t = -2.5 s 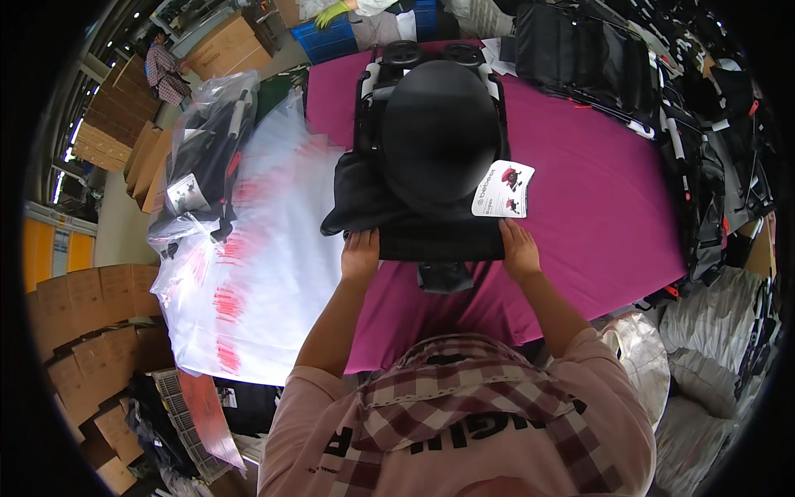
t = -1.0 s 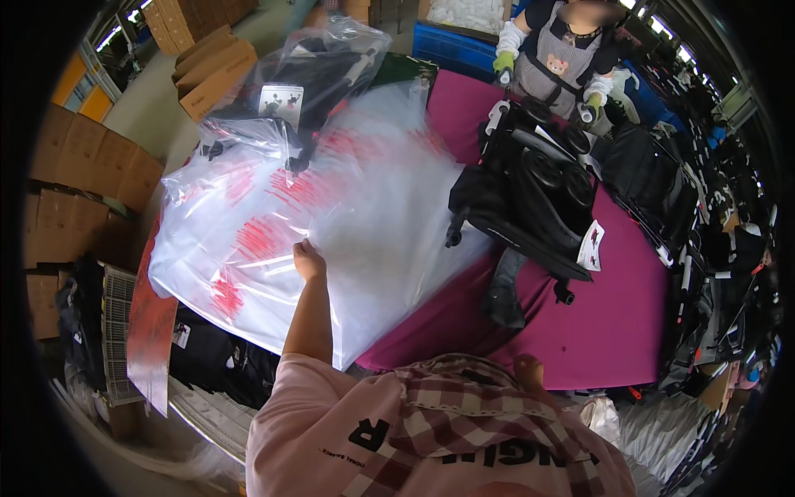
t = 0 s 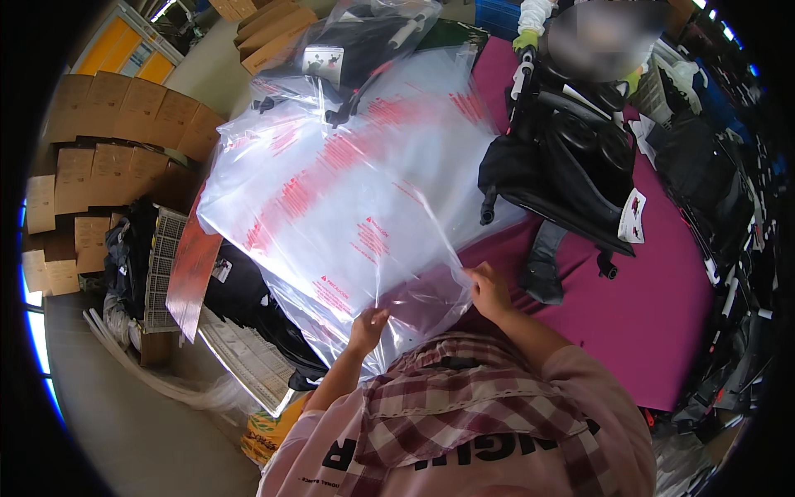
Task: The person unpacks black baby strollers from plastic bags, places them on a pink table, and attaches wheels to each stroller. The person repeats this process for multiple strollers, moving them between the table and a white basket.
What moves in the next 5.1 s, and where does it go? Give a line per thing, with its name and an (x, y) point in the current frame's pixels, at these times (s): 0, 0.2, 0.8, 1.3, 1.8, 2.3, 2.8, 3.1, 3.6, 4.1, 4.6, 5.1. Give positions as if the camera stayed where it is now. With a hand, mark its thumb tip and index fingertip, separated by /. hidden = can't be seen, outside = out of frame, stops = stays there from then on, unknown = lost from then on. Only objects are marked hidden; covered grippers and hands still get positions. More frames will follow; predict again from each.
clear plastic bag with red print: (348, 242) (352, 246) (375, 280) (394, 314) (341, 356) (173, 438) (238, 352) (385, 268) (598, 251) (593, 207) (591, 205) (591, 166)
left hand: (387, 313)/(382, 311) (435, 252)/(434, 253) (392, 322)/(380, 317) (358, 329)/(355, 324) (381, 350)/(382, 347) (204, 482)/(190, 493) (284, 307)/(275, 269) (359, 204)/(343, 165) (534, 130)/(524, 95) (551, 93)/(550, 94) (551, 86)/(539, 80) (600, 140)/(603, 108)
right hand: (474, 286)/(464, 272) (477, 314)/(465, 306) (484, 304)/(492, 308) (544, 286)/(549, 291) (430, 246)/(427, 239) (106, 369)/(85, 335) (310, 221)/(318, 164) (441, 333)/(441, 325) (587, 301)/(583, 285) (609, 230)/(585, 228) (568, 257)/(565, 256) (617, 207)/(618, 211)

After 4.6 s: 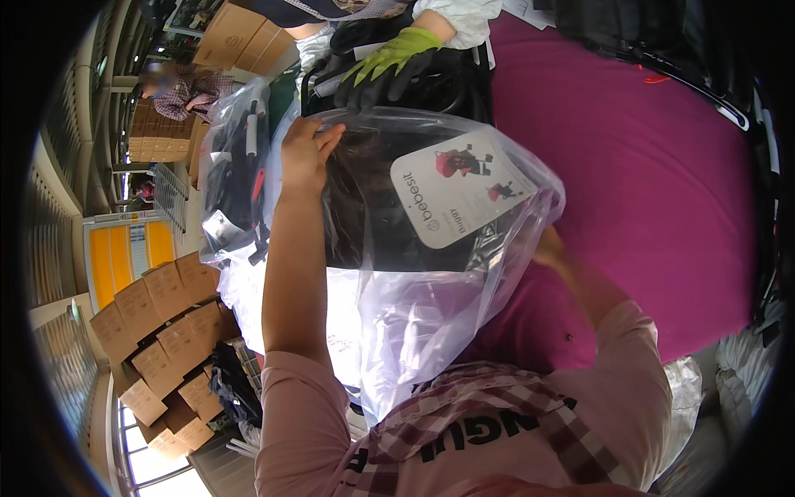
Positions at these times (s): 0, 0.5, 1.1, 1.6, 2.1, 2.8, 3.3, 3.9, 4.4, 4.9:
clear plastic bag with red print: (416, 242) (327, 118) stops
folded black stroller: hidden hidden hidden hidden hidden (760, 297) (712, 276) (705, 285) (619, 298) (487, 239)
left hand: (315, 122)/(314, 117) (285, 255)/(263, 209) (508, 344)/(520, 323) (478, 305)/(473, 299) (522, 334)/(514, 324) (517, 325)/(515, 316) (677, 187)/(661, 180) (672, 257)/(660, 266) (521, 299)/(533, 312) (382, 281)/(400, 270)
right hand: (511, 238)/(510, 235) (552, 122)/(560, 123) (598, 359)/(600, 355) (661, 325)/(672, 318) (749, 303)/(758, 300) (665, 305)/(667, 311) (728, 345)/(720, 344) (712, 345)/(701, 326) (684, 339)/(662, 325) (623, 207)/(608, 204)

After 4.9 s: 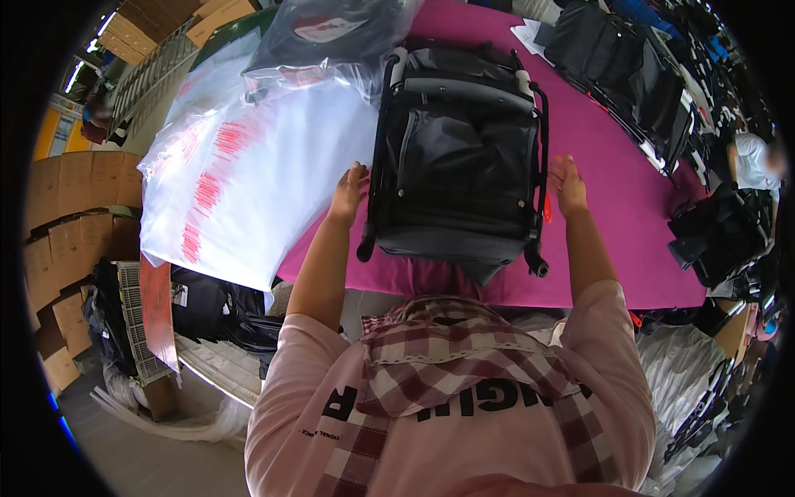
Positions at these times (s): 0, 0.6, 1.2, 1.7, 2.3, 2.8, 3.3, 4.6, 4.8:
folded black stroller: (457, 162) (463, 170) (469, 167) (470, 142) (464, 128) (471, 138) stops
black stroller canopy with tag: hidden hidden hidden (262, 346) (262, 346) (265, 344) (252, 338) (393, 83) (397, 38)
left hand: (353, 168)/(363, 173) (384, 249)/(394, 251) (407, 279)/(388, 235) (414, 226)/(410, 217) (426, 215)/(420, 194) (303, 338)/(303, 348) (279, 327)/(282, 335) (311, 209)/(320, 188) (336, 194)/(344, 173)
right hand: (568, 160)/(553, 165) (538, 264)/(516, 268) (532, 282)/(558, 251) (547, 246)/(544, 228) (457, 228)/(448, 201) (352, 277)/(342, 268) (316, 296)/(308, 284) (404, 197)/(385, 186) (450, 165)/(435, 147)

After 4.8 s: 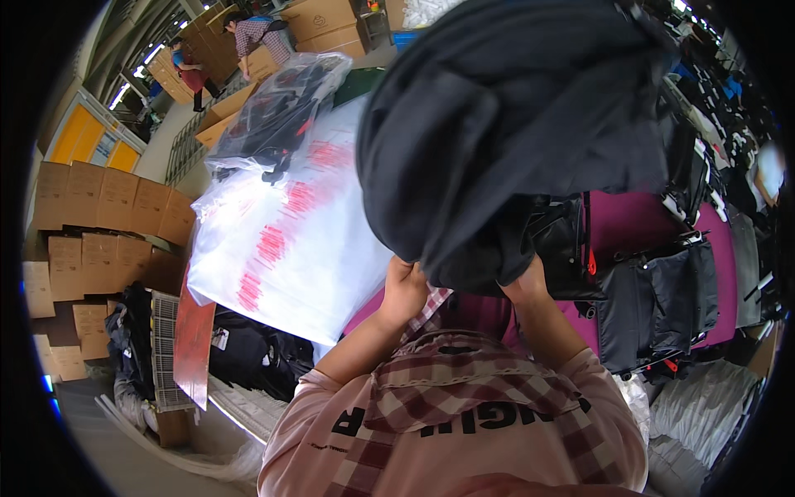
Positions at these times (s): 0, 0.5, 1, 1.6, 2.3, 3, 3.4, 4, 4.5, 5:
black stroller canopy with tag: (503, 137) (423, 297) (455, 281) (538, 254) (531, 238) (527, 228) stops
left hand: (433, 259)/(439, 241) (310, 257)/(340, 239) (384, 220)/(387, 211) (495, 217)/(491, 216) (496, 220)/(490, 193) (557, 245)/(561, 232) (566, 361)/(579, 347) (542, 346)/(568, 327) stops
right hand: (519, 236)/(505, 221) (583, 244)/(570, 244) (594, 262)/(595, 236) (589, 236)/(590, 227) (562, 210)/(561, 200) (568, 446)/(573, 449) (571, 453)/(571, 453) (532, 424)/(537, 428) (525, 409)/(537, 403) (525, 424)/(529, 420)

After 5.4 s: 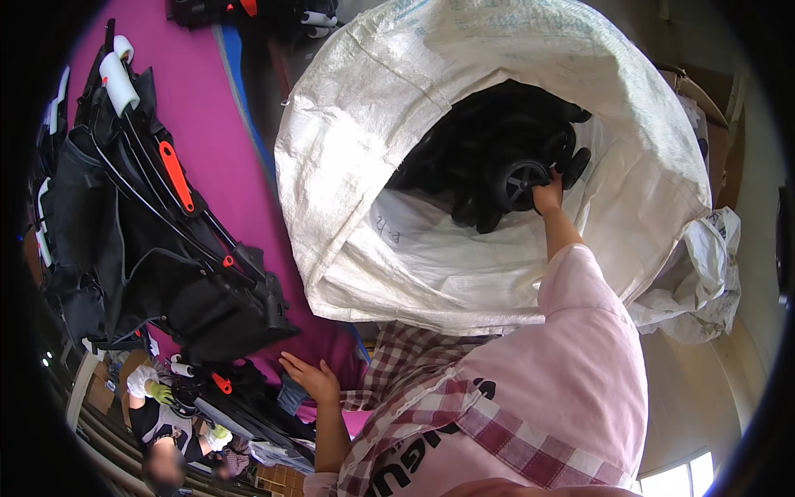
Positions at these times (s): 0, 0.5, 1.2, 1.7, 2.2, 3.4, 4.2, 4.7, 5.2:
folded black stroller: (242, 400) (242, 400) (242, 400) (242, 400) (242, 400) (242, 400) (260, 388) (250, 408) (246, 406)
black stroller canopy with tag: (258, 411) (258, 411) (258, 411) (258, 411) (258, 411) (258, 411) (272, 394) (265, 415) (253, 414)
black stroller wheel unit: (519, 186) (498, 191) (301, 496) (320, 487) (294, 473) (237, 427) (238, 435) stops
black stroller wheel unit: (566, 162) (553, 186) outside (309, 475) (215, 437) (215, 418) (219, 426) stops
left hand: (321, 362)/(283, 352) (321, 355)/(283, 346) (294, 434)/(296, 405) (324, 478)/(311, 460) (298, 450)/(281, 450) (244, 405)/(226, 410) (329, 425)/(334, 413) (323, 441)/(327, 438) (323, 427)/(310, 426)
right hand: (532, 185)/(545, 169) (508, 193)/(516, 180) (370, 482)/(371, 473) (297, 460)/(293, 453) (210, 418)/(204, 414) (236, 406)/(217, 404) (274, 355)/(284, 351) (269, 381)/(257, 369) (259, 375)/(252, 386)

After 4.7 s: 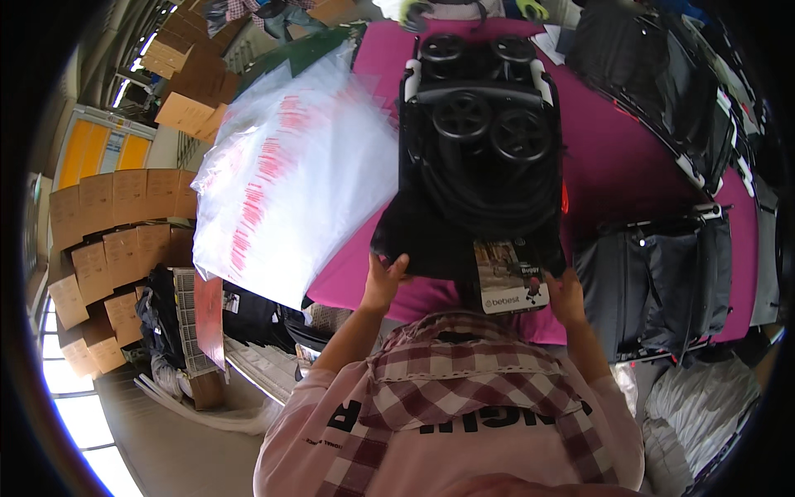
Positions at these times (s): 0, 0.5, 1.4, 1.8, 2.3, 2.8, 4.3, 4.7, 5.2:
folded black stroller: (482, 168) (484, 159) (481, 139) stops
black stroller canopy with tag: (478, 199) (479, 170) stops
clear plastic bag with red print: hidden (296, 187) (296, 187) (285, 199) (288, 193) (278, 211) (306, 298) (316, 301) (327, 300)
left hand: (407, 258)/(384, 243) (414, 255)/(421, 238) (327, 224)/(311, 213) (309, 213)/(307, 212) (300, 198)/(302, 199) (324, 233)/(323, 238) (371, 308)/(382, 311) (358, 310)/(357, 313) (360, 317)/(354, 311)
right hand: (543, 279)/(555, 270) (551, 271)/(545, 250) (502, 326)/(509, 323) (495, 316)/(503, 313) (482, 313)/(490, 311) (412, 272)/(421, 261) (370, 282)/(379, 278) (377, 287)/(392, 290) (382, 286)/(395, 290)

